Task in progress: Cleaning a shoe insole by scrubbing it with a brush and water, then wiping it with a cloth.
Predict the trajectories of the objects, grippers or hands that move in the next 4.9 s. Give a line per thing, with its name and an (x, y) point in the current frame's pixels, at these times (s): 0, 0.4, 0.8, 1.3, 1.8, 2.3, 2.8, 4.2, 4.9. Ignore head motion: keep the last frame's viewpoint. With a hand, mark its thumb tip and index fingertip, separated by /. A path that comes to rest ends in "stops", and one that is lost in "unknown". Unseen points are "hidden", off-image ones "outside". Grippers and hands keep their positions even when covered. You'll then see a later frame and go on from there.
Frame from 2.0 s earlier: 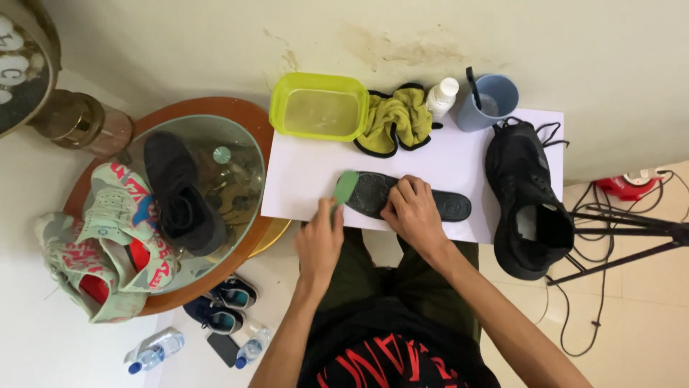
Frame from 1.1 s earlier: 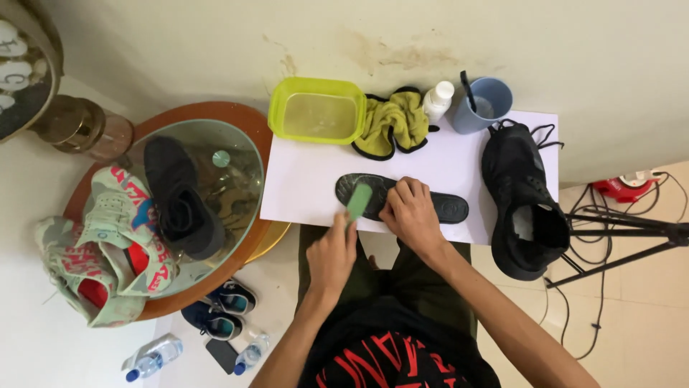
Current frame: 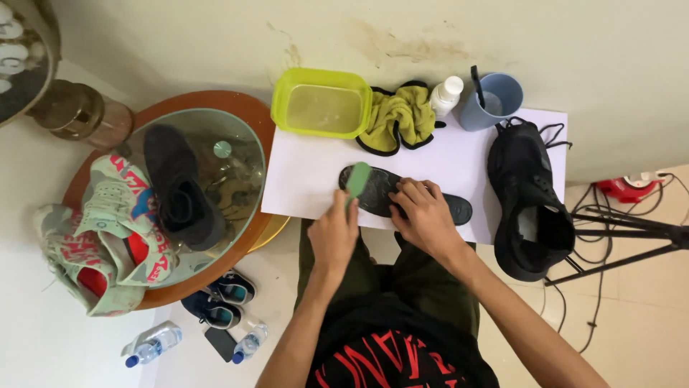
green scrubbing brush: (354, 186) (375, 189) (377, 183) (397, 204) (393, 217) (375, 206) (363, 194) (402, 190) (338, 177)
left hand: (355, 201)/(349, 202) (374, 204)/(368, 204) (377, 200)/(372, 197) (393, 224)/(387, 221) (388, 236)/(381, 229) (370, 225)/(363, 222) (360, 212)/(354, 206) (397, 208)/(392, 199) (340, 192)/(333, 185)
right hand: (391, 203)/(391, 198) (396, 212)/(402, 205) (399, 207)/(407, 204) (418, 199)/(415, 185) (430, 191)/(411, 177) (425, 193)/(412, 181) (422, 194)/(412, 182) (422, 195)/(415, 187) (417, 191)/(402, 185)

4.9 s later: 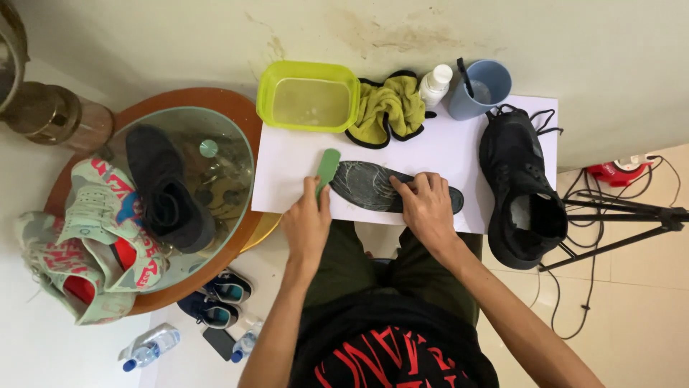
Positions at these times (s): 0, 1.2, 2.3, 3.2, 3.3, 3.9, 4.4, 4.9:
green scrubbing brush: (325, 174) (347, 191) (381, 198) (372, 177) (395, 187) (384, 200) (347, 176) (377, 178)
black shoe insole: (392, 191) (390, 191) (374, 185) stops
left hand: (328, 189)/(321, 182) (344, 211)/(337, 200) (375, 216)/(367, 206) (368, 188)/(362, 179) (388, 197)/(383, 190) (378, 209)/(375, 204) (343, 190)/(340, 181) (375, 195)/(369, 182)
right hand: (406, 184)/(391, 178) (407, 200)/(406, 183) (400, 206)/(413, 184) (399, 202)/(422, 168) (399, 204)/(424, 160) (399, 208)/(423, 160) (400, 208)/(424, 162) (398, 205)/(403, 178)

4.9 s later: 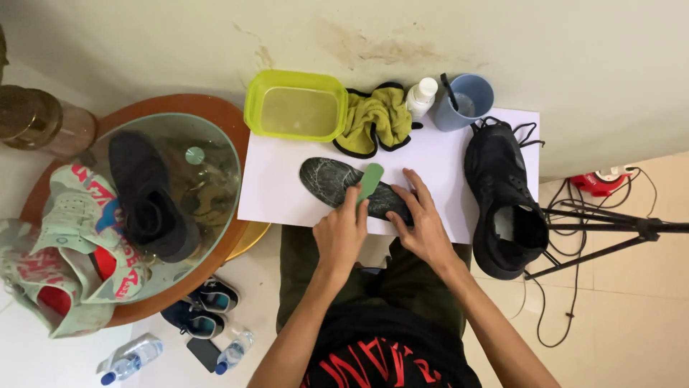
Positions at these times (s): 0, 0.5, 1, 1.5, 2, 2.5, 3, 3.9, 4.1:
green scrubbing brush: (366, 186) (345, 204) (370, 221) (371, 209) (354, 198) (376, 219) (352, 207) (349, 200) (384, 213)
black shoe insole: (362, 192) (360, 192) (360, 191) (360, 186) (359, 184) (360, 188) (358, 193) (346, 192) (345, 191)
left hand: (364, 203)/(358, 190) (340, 222)/(335, 208) (365, 241)/(360, 225) (366, 228)/(360, 216) (351, 219)/(345, 211) (371, 237)/(368, 225) (350, 227)/(344, 214) (348, 217)/(344, 208) (380, 232)/(377, 216)
right hand: (387, 212)/(392, 186) (386, 213)/(391, 187) (386, 214)/(391, 187) (391, 214)/(392, 190) (398, 205)/(394, 189) (392, 214)/(395, 190) (398, 225)/(406, 201) (392, 214)/(397, 190) (393, 211)/(398, 190)

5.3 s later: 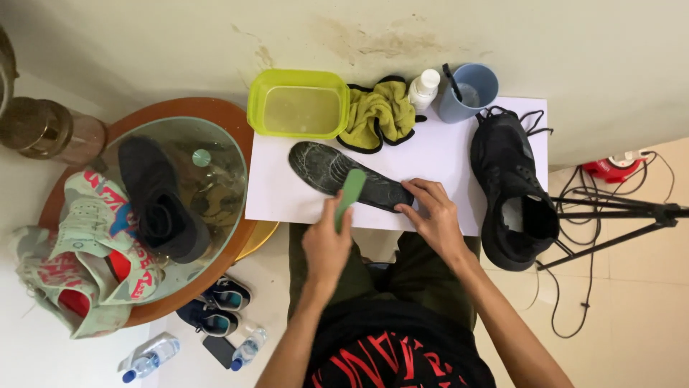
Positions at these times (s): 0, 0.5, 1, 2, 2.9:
green scrubbing brush: (349, 194) (361, 199) (380, 207) (356, 202) (359, 204)
left hand: (350, 210)/(344, 201) (365, 222)/(359, 208) (375, 226)/(369, 219) (358, 223)/(350, 202) (356, 229)/(354, 214)

